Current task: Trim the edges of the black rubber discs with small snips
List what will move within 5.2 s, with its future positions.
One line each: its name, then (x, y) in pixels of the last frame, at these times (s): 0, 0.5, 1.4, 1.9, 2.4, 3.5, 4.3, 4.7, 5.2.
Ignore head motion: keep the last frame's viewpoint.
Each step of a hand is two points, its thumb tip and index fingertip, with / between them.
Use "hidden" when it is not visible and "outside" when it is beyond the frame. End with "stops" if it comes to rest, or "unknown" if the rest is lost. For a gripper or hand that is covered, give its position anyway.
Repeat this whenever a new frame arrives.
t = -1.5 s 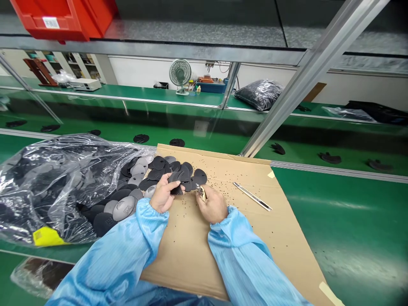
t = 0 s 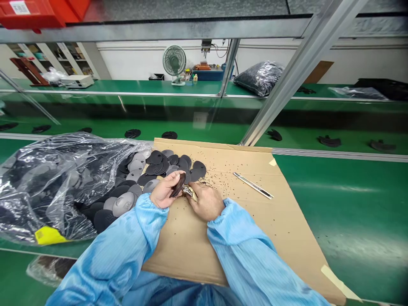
small snips with yellow handles: (189, 192) (189, 191) (198, 178) (205, 184) (206, 179) (207, 177) (200, 184) (199, 186) (218, 173)
black curved molded piece: (178, 184) (181, 183) (182, 170) (189, 181) (185, 176) (189, 180) (187, 177) (181, 178) (173, 143)
black rubber disc: hidden hidden (200, 182) (195, 184) (185, 176) (189, 179) (188, 177) (181, 178) (173, 143)
left hand: (182, 175)/(183, 173) (182, 174)/(183, 172) (176, 171)/(172, 170) (190, 182)/(191, 179) (186, 177)/(181, 168) (190, 183)/(188, 177) (185, 177)/(186, 174) (185, 178)/(184, 171) (184, 144)/(181, 134)
right hand: (189, 195)/(188, 188) (193, 195)/(190, 189) (197, 177)/(193, 173) (196, 179)/(196, 176) (195, 177)/(196, 178) (190, 180)/(196, 177) (191, 182)/(190, 180) (192, 183)/(189, 182) (212, 168)/(212, 166)

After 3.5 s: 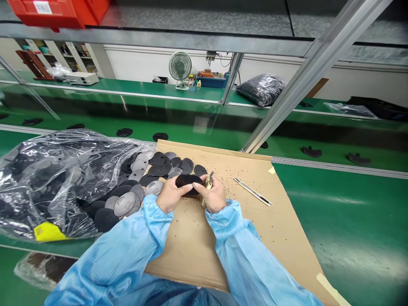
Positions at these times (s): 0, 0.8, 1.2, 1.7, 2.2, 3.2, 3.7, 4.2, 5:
small snips with yellow handles: (210, 181) (204, 188) (202, 189) (220, 177) (224, 176) (219, 173) (219, 174) stops
black curved molded piece: (189, 184) (187, 180) (180, 180) (173, 146) (183, 137) stops
black rubber disc: (189, 182) (187, 180) (180, 180) (173, 146) (183, 137) stops
left hand: (193, 186)/(191, 180) (189, 180)/(189, 178) (189, 181)/(187, 174) (189, 148)/(186, 138) (200, 156)/(198, 151) (155, 211)/(153, 196) (135, 192)/(122, 178) (151, 179)/(137, 168) (175, 187)/(172, 170)
right hand: (193, 183)/(199, 180) (195, 185)/(194, 183) (196, 186)/(193, 185) (215, 173)/(215, 171) (219, 171)/(218, 170) (208, 172)/(214, 168) (207, 172)/(213, 168) stops

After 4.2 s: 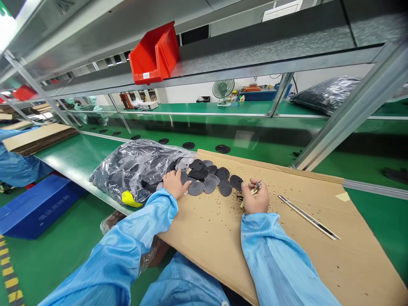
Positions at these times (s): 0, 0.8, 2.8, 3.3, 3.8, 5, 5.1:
small snips with yellow handles: (256, 187) (255, 188) hidden hidden hidden (234, 191) (233, 193)
black curved molded piece: (298, 154) (298, 154) hidden hidden hidden (214, 179) (214, 179)
left hand: (190, 181)/(180, 170) (210, 190)/(209, 175) (222, 183)/(225, 180) (220, 183)/(223, 181) (218, 179)/(221, 175) (218, 180)/(217, 175) (218, 181)/(217, 176)

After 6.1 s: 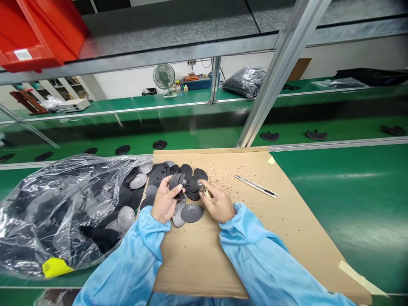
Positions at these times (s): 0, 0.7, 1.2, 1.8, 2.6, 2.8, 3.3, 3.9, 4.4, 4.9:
small snips with yellow handles: (205, 191) (193, 199) (190, 201) (194, 202) (214, 187) (218, 184) (211, 187) (211, 187) (209, 193) (207, 199)
black curved molded piece: (178, 183) (177, 189) (177, 195) (176, 186) (174, 180) (178, 181) (187, 192) (191, 194) (191, 192) (188, 191)
black rubber disc: (192, 212) (192, 212) (192, 212) (192, 212) (199, 195) (199, 190) (194, 192) (194, 193) (191, 193) (189, 191)
left hand: (182, 185)/(175, 177) (180, 181)/(182, 181) (183, 184)/(186, 183) (175, 179)/(176, 176) (177, 183)/(175, 182) (184, 184)/(184, 183) (194, 194)/(193, 187) (196, 198)/(194, 190) (191, 192)/(192, 186) (193, 192)/(192, 186)
right hand: (202, 193)/(196, 182) (195, 202)/(187, 190) (195, 206)/(185, 195) (193, 206)/(188, 199) (202, 194)/(204, 185) (203, 190)/(208, 182) (199, 192)/(203, 184) (195, 195)/(203, 188) (198, 196)/(199, 190) (200, 197)/(195, 195)

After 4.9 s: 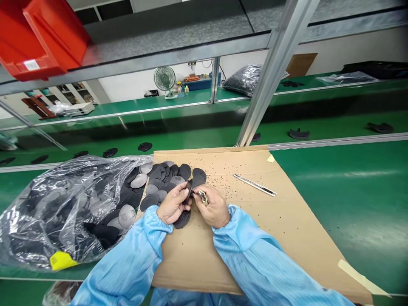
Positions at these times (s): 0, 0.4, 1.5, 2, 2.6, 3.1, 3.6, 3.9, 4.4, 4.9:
small snips with yellow handles: (203, 197) (223, 179) (226, 180) (230, 177) (227, 176) (199, 194) stops
black curved molded piece: (188, 190) (172, 164) (172, 145) stops
black rubber disc: (188, 190) (173, 163) (172, 145) stops
black curved molded piece: (256, 136) (256, 136) hidden hidden (194, 179) (169, 196) stops
left hand: (190, 190)/(190, 185) (181, 160)/(176, 153) unknown
right hand: (196, 195)/(192, 193) (215, 178)/(217, 173) (220, 177)/(219, 173) (224, 175)/(224, 171) (217, 175)/(218, 172) (195, 195)/(192, 187) (195, 197)/(191, 190) (196, 197)/(192, 191) (196, 198)/(192, 193) (204, 200)/(194, 194)

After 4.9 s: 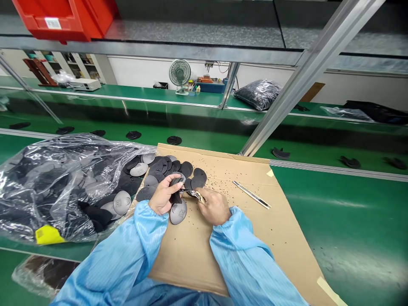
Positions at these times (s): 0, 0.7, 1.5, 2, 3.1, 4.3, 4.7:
small snips with yellow handles: (197, 196) (200, 195) (197, 195) (198, 196) (197, 196) (188, 201) (189, 203)
left hand: (184, 183)/(179, 176) (183, 181)/(178, 174) (184, 182)/(179, 175) (184, 183)/(179, 175) (184, 183)/(179, 175) (184, 181)/(185, 182) (186, 183)/(187, 184)
right hand: (202, 200)/(193, 193) (196, 199)/(191, 194) (199, 198)/(192, 192) (201, 199)/(192, 194) (199, 200)/(192, 196) (189, 203)/(185, 195) (189, 205)/(183, 197)

